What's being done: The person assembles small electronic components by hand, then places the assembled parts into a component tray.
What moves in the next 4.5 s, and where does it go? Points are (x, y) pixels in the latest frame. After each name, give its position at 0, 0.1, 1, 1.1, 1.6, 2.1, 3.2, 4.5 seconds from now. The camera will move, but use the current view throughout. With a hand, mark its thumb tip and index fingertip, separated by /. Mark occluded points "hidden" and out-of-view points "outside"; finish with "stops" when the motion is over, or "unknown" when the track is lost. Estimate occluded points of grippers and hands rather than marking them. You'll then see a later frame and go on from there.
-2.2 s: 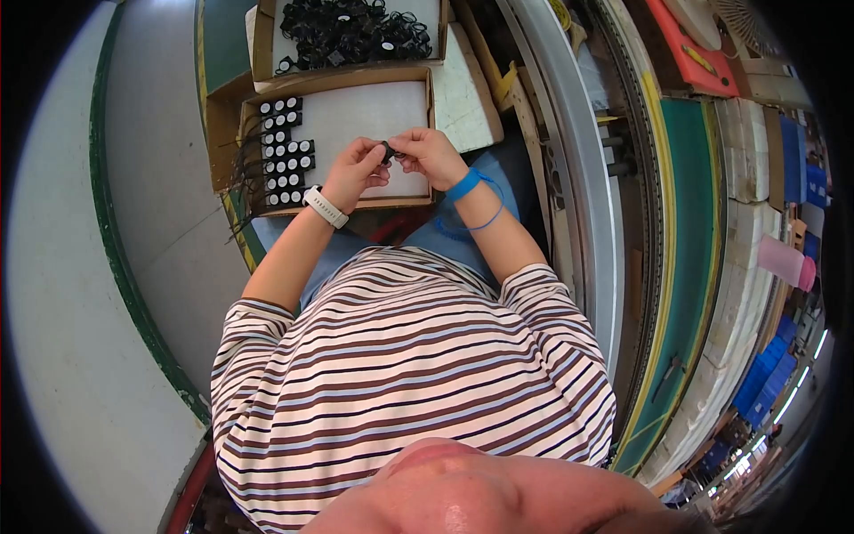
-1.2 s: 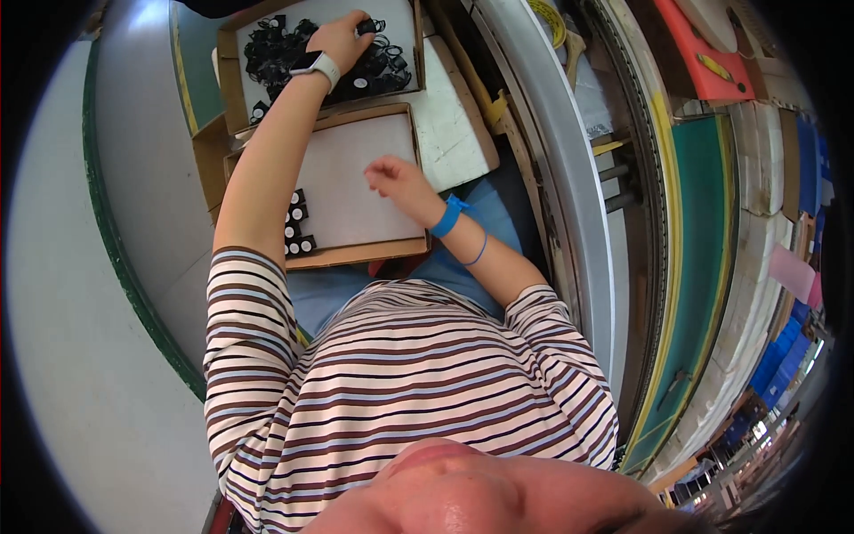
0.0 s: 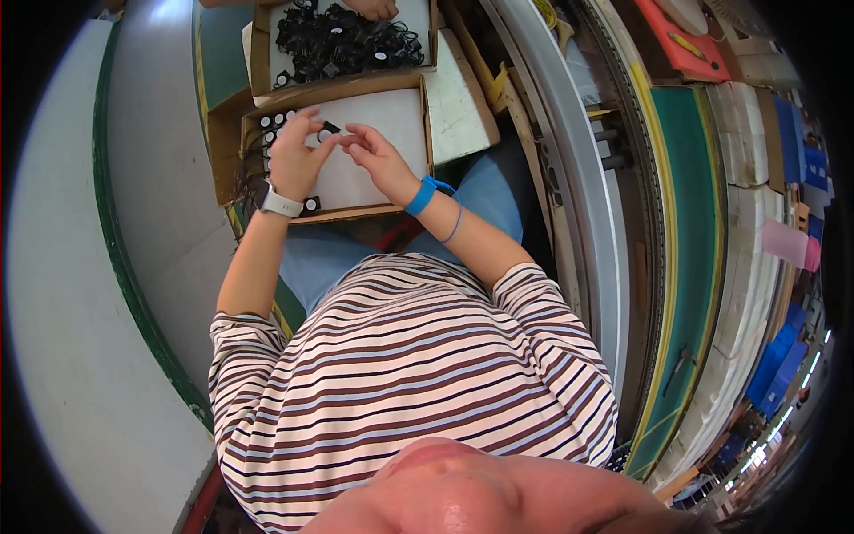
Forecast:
black wired buzzer with white top: (327, 131) (334, 135) (307, 126) (302, 123) (378, 172) (371, 152) (371, 155) (375, 126)
left hand: (335, 135)/(321, 126) (344, 138)/(331, 131) (321, 133)/(311, 115) (315, 129)/(304, 113) (380, 172)/(380, 163) (363, 148)/(370, 149) (365, 146)/(374, 149) (383, 134)/(379, 127)
right hand: (351, 151)/(347, 132) (349, 150)/(341, 132) (387, 167)/(380, 171) (390, 171)/(387, 176) (422, 106)/(408, 112) (387, 150)/(383, 165) (379, 173)/(381, 162) (382, 121)/(384, 128)

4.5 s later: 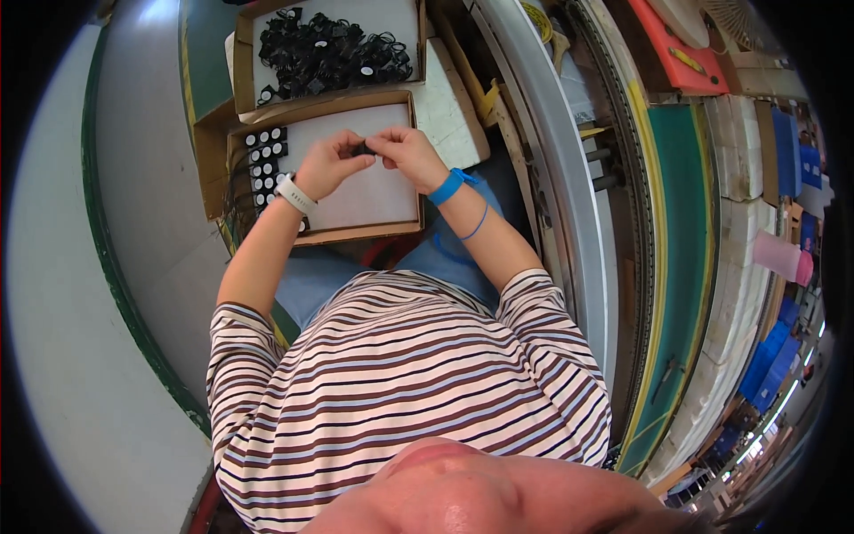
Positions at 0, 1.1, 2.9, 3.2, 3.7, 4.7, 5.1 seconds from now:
black wired buzzer with white top: hidden (296, 180) (342, 175) (351, 167) (358, 168) (374, 174) (370, 168)
left hand: (370, 156)/(366, 148) (295, 149)/(298, 132) (333, 172)/(340, 174) (340, 159)/(345, 160) (351, 165)/(354, 167) (362, 173)/(368, 169) (368, 173)/(370, 167)
right hand: (368, 143)/(370, 149) (309, 184)/(304, 177) (399, 137)/(396, 140) (381, 163)/(371, 174) (360, 191)/(373, 194) (377, 157)/(372, 161) (364, 152)/(363, 158)

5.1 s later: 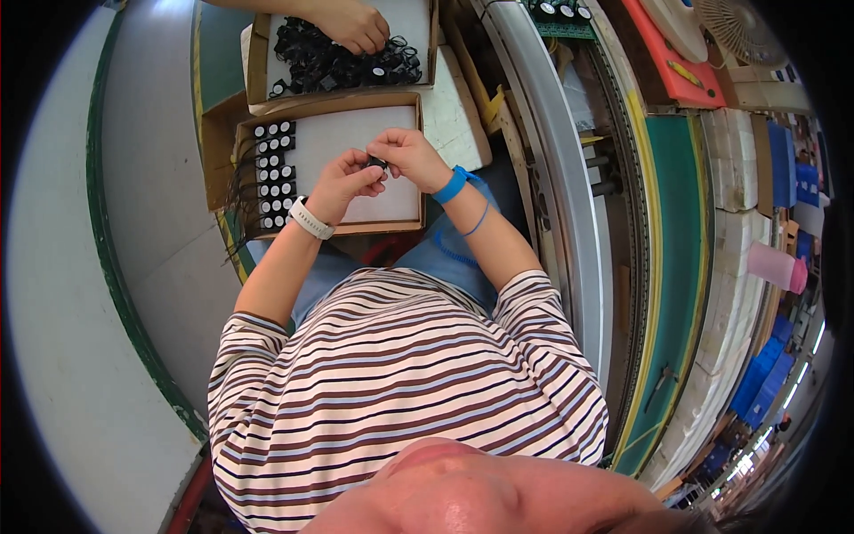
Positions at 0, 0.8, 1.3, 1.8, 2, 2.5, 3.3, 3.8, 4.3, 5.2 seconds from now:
black wired buzzer with white top: (378, 163) (382, 77) hidden hidden hidden hidden hidden hidden hidden hidden
black wired buzzer with white top: hidden hidden (302, 215) (325, 167) (320, 144) (303, 149) (362, 163) (358, 162) (364, 175) (373, 154)
left hand: (375, 168)/(376, 163) (386, 87)/(387, 66) (340, 125)/(337, 100) (332, 178)/(328, 156) (331, 156)/(321, 137) (314, 149)/(309, 142) (352, 160)/(355, 161) (356, 157)/(355, 157) (356, 166)/(360, 170) (377, 160)/(370, 156)
right hand: (372, 148)/(371, 154) (324, 201)/(327, 194) (312, 221)/(317, 216) (345, 179)/(339, 160) (355, 180)/(345, 180) (379, 185)/(379, 196) (383, 147)/(373, 163) (366, 189)/(381, 188) (371, 197)/(377, 195) (373, 141)/(376, 152)

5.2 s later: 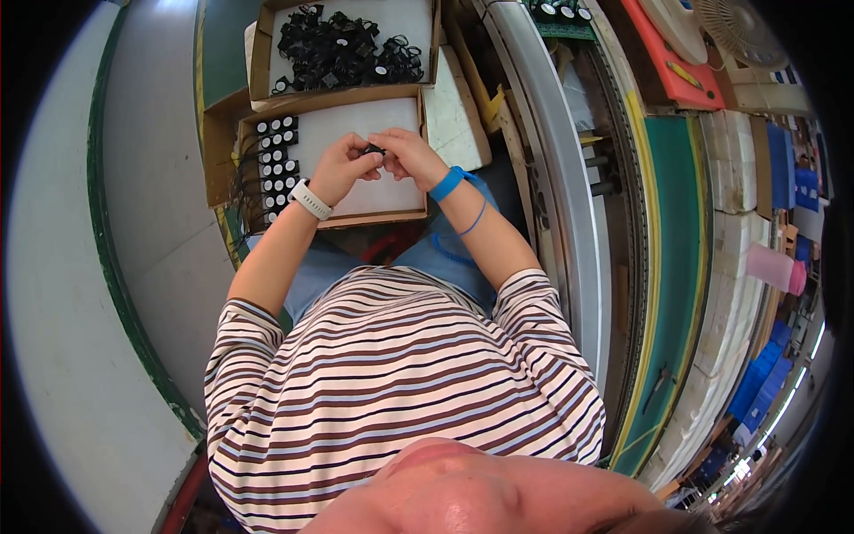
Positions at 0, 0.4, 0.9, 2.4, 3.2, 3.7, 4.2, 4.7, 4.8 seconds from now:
black wired buzzer with white top: (374, 151) (398, 74) hidden hidden hidden hidden hidden hidden hidden
black wired buzzer with white top: (288, 121) (288, 121) (286, 123) (290, 121) (335, 151) (354, 153) (357, 165) (369, 164) (372, 167)
left hand: (377, 157)/(371, 153) (350, 131)/(341, 111) (292, 126)/(281, 121) (291, 122)/(292, 114) (327, 145)/(333, 145) (340, 148)/(348, 151) (349, 156)/(353, 159) (357, 159)/(364, 163) (360, 164)/(365, 165)
right hand: (374, 138)/(376, 149) (383, 79)/(398, 76) (391, 53)/(407, 39) (371, 176)/(374, 181) (361, 200)/(363, 209) (365, 160)/(378, 159) (370, 183)/(375, 179) (375, 147)/(373, 153) (374, 148)/(373, 156)

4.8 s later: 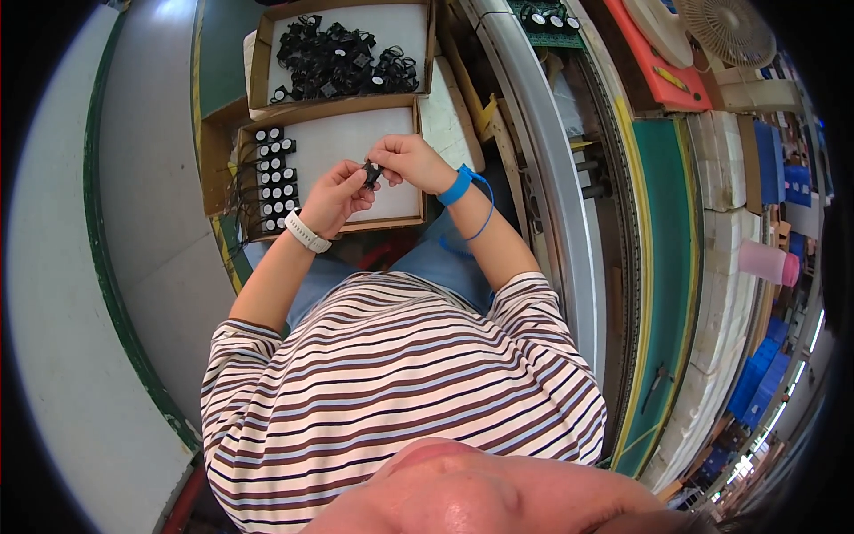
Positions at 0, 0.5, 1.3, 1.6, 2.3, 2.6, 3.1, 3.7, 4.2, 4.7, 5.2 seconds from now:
black wired buzzer with white top: (372, 172) (357, 110) (342, 54) hidden hidden hidden hidden hidden hidden hidden hidden
black wired buzzer with white top: hidden hidden hidden hidden (298, 200) (332, 170) (327, 179) (257, 166) (337, 193) (307, 163) (343, 157)
left hand: (360, 170)/(365, 172) (364, 118)/(357, 114) (353, 59)/(343, 39) (277, 166)/(277, 156) (296, 202)/(293, 188) (307, 194)/(309, 167) (331, 193)/(325, 170) (270, 165)/(262, 156) (342, 186)/(338, 176) (304, 160)/(308, 158) (334, 150)/(341, 157)
right hand: (373, 155)/(373, 162) (378, 137)/(375, 148) (304, 227)/(309, 213) (290, 220)/(303, 203) (304, 204)/(316, 199) (342, 181)/(341, 165) (346, 184)/(338, 172) (366, 200)/(367, 196) (409, 121)/(392, 127) (368, 214)/(371, 222) (368, 174)/(374, 170)

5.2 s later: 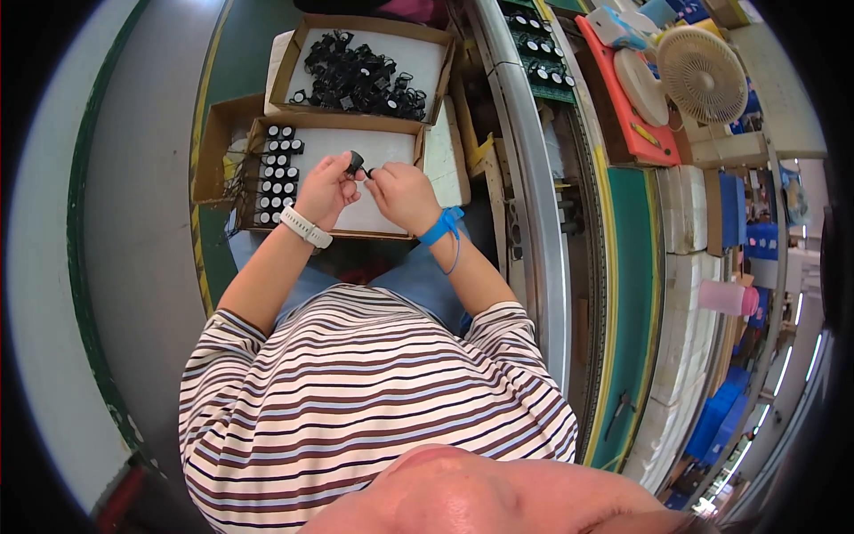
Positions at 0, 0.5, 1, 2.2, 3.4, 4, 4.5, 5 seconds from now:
black wired buzzer with white top: (354, 163) (373, 185) (369, 193) (373, 178) hidden hidden hidden hidden
black wired buzzer with white top: (296, 144) (296, 144) (296, 144) (296, 144) (322, 125) (319, 147) (281, 133) (348, 193)
left hand: (347, 154)/(351, 162) (369, 184)/(370, 184) (367, 185)/(370, 190) (367, 185)/(371, 174) (330, 131)/(319, 113) (330, 157)/(329, 133) (289, 128)/(288, 124) (359, 191)/(356, 189)
right hand: (372, 183)/(379, 181) (388, 172)/(395, 191) (379, 195)/(380, 208) (377, 187)/(370, 172) (327, 149)/(326, 136) (355, 170)/(356, 177) (370, 194)/(376, 194) (415, 135)/(397, 134)

